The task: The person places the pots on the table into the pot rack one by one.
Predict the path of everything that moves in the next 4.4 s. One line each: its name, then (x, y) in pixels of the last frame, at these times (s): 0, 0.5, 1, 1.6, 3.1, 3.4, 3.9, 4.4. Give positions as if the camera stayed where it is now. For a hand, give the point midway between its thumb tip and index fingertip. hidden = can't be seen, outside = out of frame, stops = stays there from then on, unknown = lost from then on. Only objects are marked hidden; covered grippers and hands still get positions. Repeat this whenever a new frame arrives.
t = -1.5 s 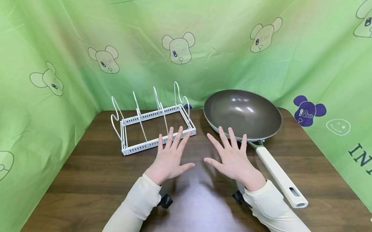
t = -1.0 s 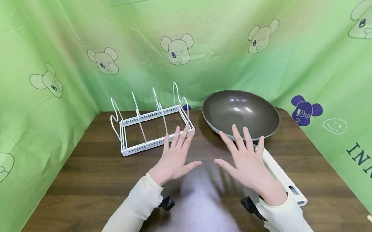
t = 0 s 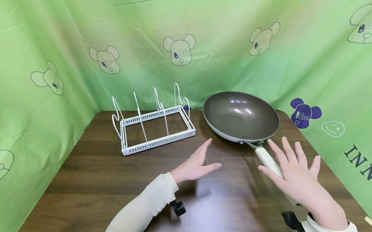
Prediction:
left hand: (225, 150) (240, 154) (246, 152) (256, 150) (271, 161) (268, 162) stops
right hand: (274, 152) (285, 156) (285, 166) (279, 178) (273, 191) (270, 194) stops

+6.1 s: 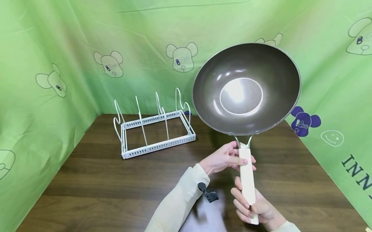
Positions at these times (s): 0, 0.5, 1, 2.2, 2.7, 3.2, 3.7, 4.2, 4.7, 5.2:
frying pan with white handle: (246, 92) (242, 89) (240, 81) (202, 66) (191, 67) (184, 69) (177, 74) (172, 82) (172, 89) (173, 94)
left hand: (258, 158) (253, 157) (251, 157) (228, 147) (219, 140) (213, 142) (206, 142) (202, 145) (199, 149) (198, 151)
right hand: (256, 200) (247, 198) (240, 199) (217, 187) (210, 182) (203, 181) (198, 181) (193, 182) (190, 184) (190, 184)

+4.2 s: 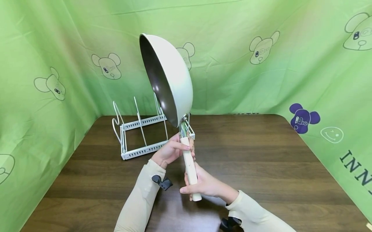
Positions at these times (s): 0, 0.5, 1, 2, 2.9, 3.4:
frying pan with white handle: (169, 82) (169, 90) (170, 94) (172, 101) stops
left hand: (200, 145) (197, 149) (197, 151) (195, 156) stops
right hand: (192, 182) (189, 183) (189, 184) (188, 189) (188, 186) (189, 185)

